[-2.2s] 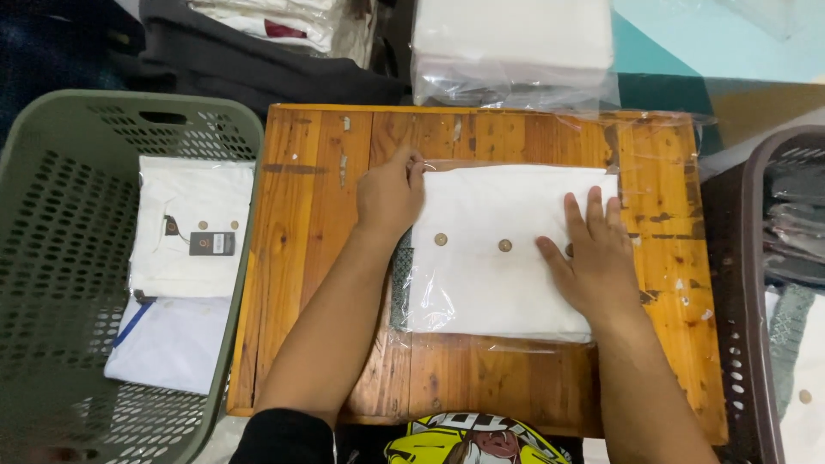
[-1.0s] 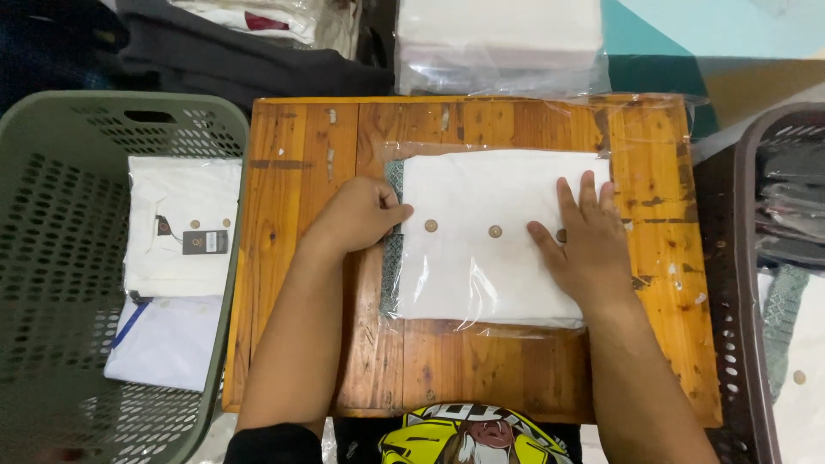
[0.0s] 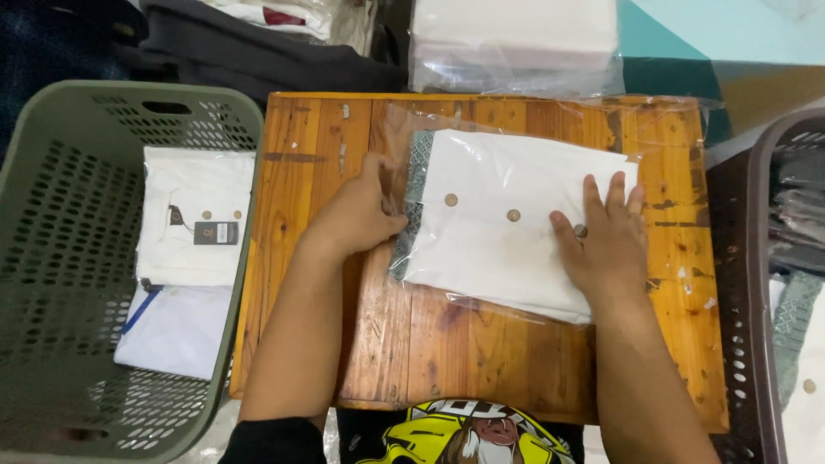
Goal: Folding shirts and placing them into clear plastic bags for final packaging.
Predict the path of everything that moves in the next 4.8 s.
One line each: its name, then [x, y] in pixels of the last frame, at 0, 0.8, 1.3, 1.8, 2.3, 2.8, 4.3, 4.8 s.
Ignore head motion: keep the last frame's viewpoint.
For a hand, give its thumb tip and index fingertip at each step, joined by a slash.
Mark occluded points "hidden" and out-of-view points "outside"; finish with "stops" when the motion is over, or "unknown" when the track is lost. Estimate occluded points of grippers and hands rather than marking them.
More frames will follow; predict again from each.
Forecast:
white shirt with green patterned band: [513, 222] [515, 220] [515, 220] [508, 220] [446, 200] stops
clear plastic bag: [511, 219] [513, 220] [513, 220] [512, 220] [578, 218] [713, 207] [491, 210] [504, 211]
left hand: [405, 225]/[390, 174] [404, 206]/[400, 192] [439, 191]/[422, 203] [432, 195]/[418, 189] [371, 180]/[357, 170] [369, 177]/[333, 153] [401, 203]/[394, 143] [424, 222]/[419, 148]
right hand: [557, 212]/[593, 182] [562, 213]/[596, 182] [633, 209]/[638, 203] [626, 213]/[639, 186] [717, 203]/[729, 181] outside [580, 230]/[610, 184] [588, 227]/[611, 196]

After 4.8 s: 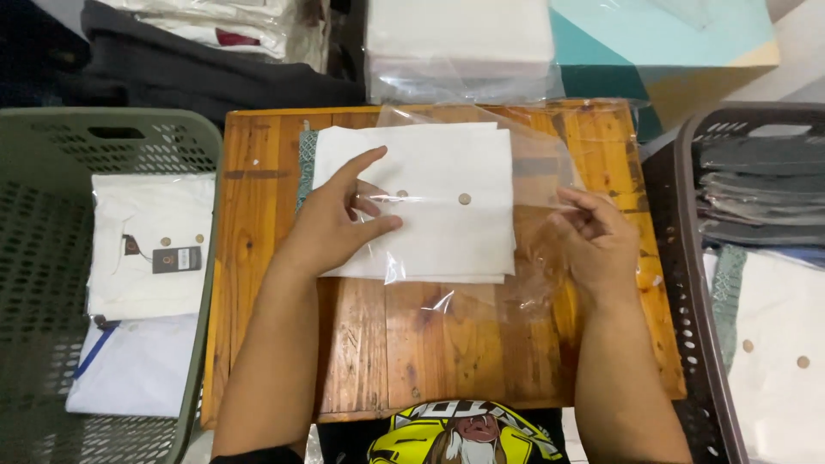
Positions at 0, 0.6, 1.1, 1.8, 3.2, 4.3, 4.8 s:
clear plastic bag: [467, 210] [499, 219] [449, 259] [427, 226] [432, 225] [431, 228] [451, 252]
left hand: [392, 226]/[381, 156] [370, 214]/[366, 214] [320, 189]/[325, 169] [352, 229]/[352, 202] [441, 235]/[424, 190] [440, 239]/[425, 196] [410, 255]/[398, 248]
right hand: [545, 220]/[561, 189] [607, 223]/[612, 221] [557, 213]/[565, 167] [506, 240]/[503, 206] [440, 240]/[452, 198] [440, 241]/[453, 202] [490, 222]/[540, 182]

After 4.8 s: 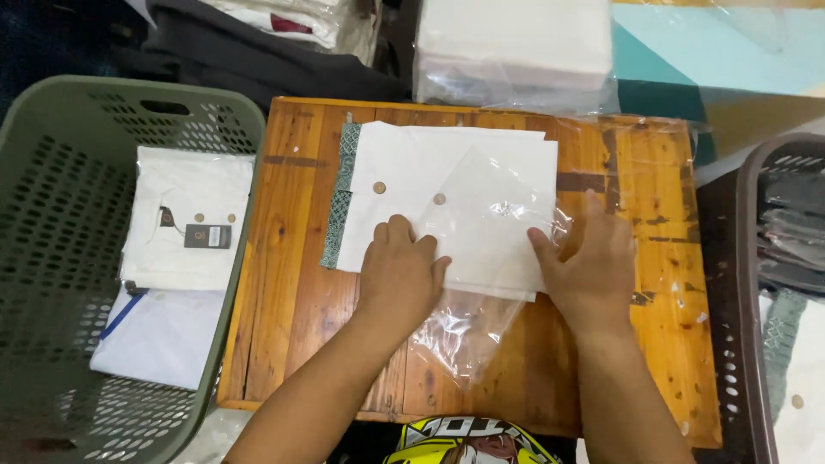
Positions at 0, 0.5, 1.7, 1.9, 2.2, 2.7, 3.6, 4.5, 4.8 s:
clear plastic bag: [483, 260] [483, 251] [510, 300] [510, 296] [497, 270] [301, 375] [248, 455] hidden hidden
left hand: [442, 259]/[429, 250] [432, 248]/[409, 208] [422, 252]/[446, 251] [430, 264]/[452, 243] [430, 248]/[441, 222] [244, 428]/[242, 407] [236, 443]/[225, 418] [241, 412]/[221, 401] [159, 438]/[142, 430]
right hand: [528, 234]/[585, 197] [518, 264]/[557, 231] [577, 255]/[563, 247] [582, 247]/[558, 237] [550, 254]/[566, 227] [368, 351]/[365, 319] [255, 457]/[241, 428] [270, 435]/[275, 393] outside

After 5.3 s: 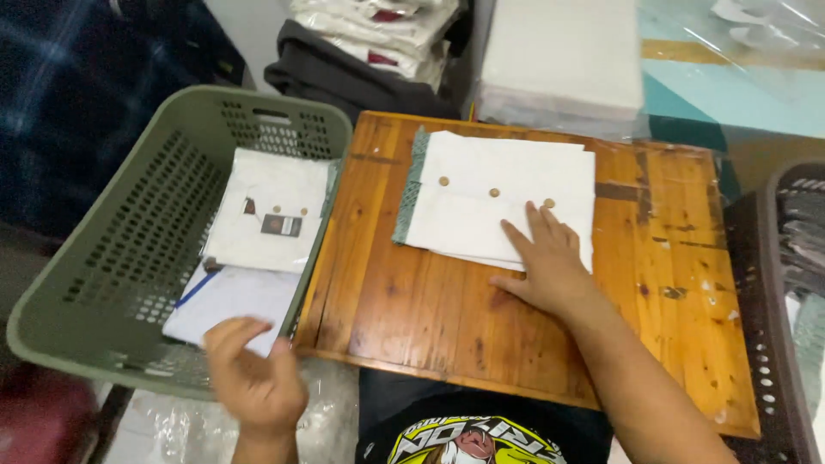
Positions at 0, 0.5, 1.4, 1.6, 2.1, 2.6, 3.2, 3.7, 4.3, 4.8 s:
white shirt with green patterned band: [496, 201] [476, 196] [524, 223] [515, 227] [504, 250] [510, 264] stops
clear plastic bag with adhesive strip: [715, 32] [715, 32] [715, 32] [715, 32] [715, 32] [715, 32] [715, 32] [715, 32] outside [537, 135]
left hand: [275, 334]/[265, 323] [415, 190]/[383, 171] [531, 261]/[541, 240] [529, 276]/[542, 254] [504, 331]/[529, 308] [538, 356]/[538, 305] [525, 257]/[525, 212] [524, 270]/[521, 214] [520, 270]/[519, 215] [456, 192]/[471, 187]
right hand: [493, 278]/[504, 223] [487, 255]/[482, 223] [495, 245]/[487, 242] [501, 245]/[500, 232] [513, 256]/[526, 218] [645, 220]/[642, 197] [589, 163]/[588, 152] [655, 76]/[673, 61] [688, 26]/[690, 12] [486, 204]/[475, 201]

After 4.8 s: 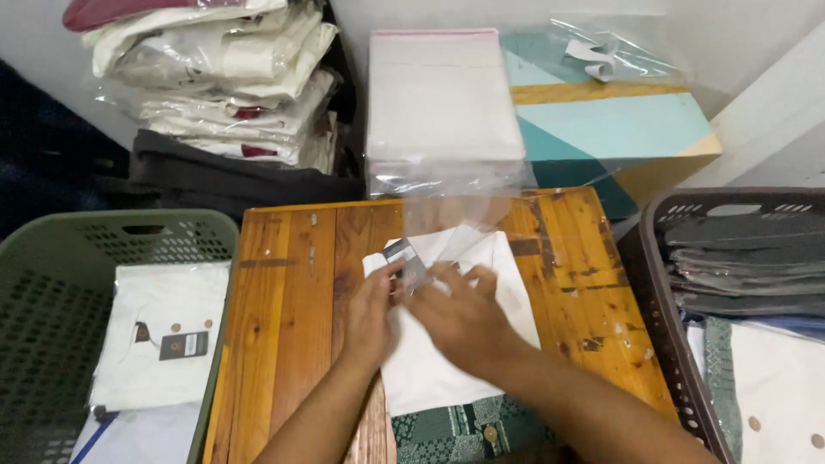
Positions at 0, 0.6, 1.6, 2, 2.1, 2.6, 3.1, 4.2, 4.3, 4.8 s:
clear plastic bag with adhesive strip: [458, 238] [383, 274] [440, 353] [394, 299] [392, 301] [397, 302] [432, 284] [406, 296] [410, 284] [419, 291]
left hand: [389, 280]/[406, 268] [366, 270]/[370, 252] [410, 306]/[397, 264] [333, 270]/[299, 235] [318, 262]/[278, 230] [343, 268]/[300, 234] [395, 338]/[360, 260] [305, 261]/[285, 232] [313, 258]/[261, 230] [352, 287]/[368, 272]
right hand: [419, 299]/[407, 300] [490, 281]/[497, 241] [461, 318]/[447, 309] [467, 291]/[462, 298] [470, 290]/[465, 296] [466, 323]/[462, 326] [413, 452]/[411, 407] [485, 281]/[498, 286] [496, 262]/[504, 269] [527, 256]/[532, 241]

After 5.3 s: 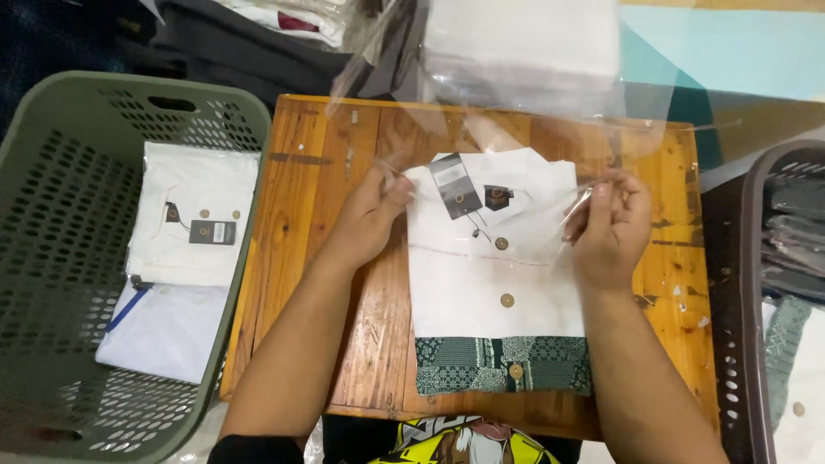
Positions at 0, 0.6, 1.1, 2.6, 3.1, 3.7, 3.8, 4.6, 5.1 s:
white shirt with green patterned band: [498, 276] [498, 276] [498, 276] [497, 273] [500, 274] [508, 262] [509, 261] [504, 297] [506, 303]
clear plastic bag with adhesive strip: [503, 142] [542, 105] [514, 91] [473, 111] [473, 112] [467, 100] [465, 96] [477, 127] [477, 127]
left hand: [410, 181]/[402, 153] [421, 174]/[404, 144] [415, 190]/[414, 161] [412, 188]/[402, 163] [428, 205]/[396, 153] [423, 198]/[391, 140] [421, 197]/[391, 136] [426, 227]/[415, 170] [422, 222]/[401, 168]
right hand: [607, 189]/[608, 173] [572, 195]/[588, 165] [592, 185]/[638, 133] [526, 245]/[554, 205] [536, 225]/[566, 223] [539, 209]/[556, 175] [542, 209]/[552, 176] [494, 239]/[509, 190] [406, 302]/[456, 270]

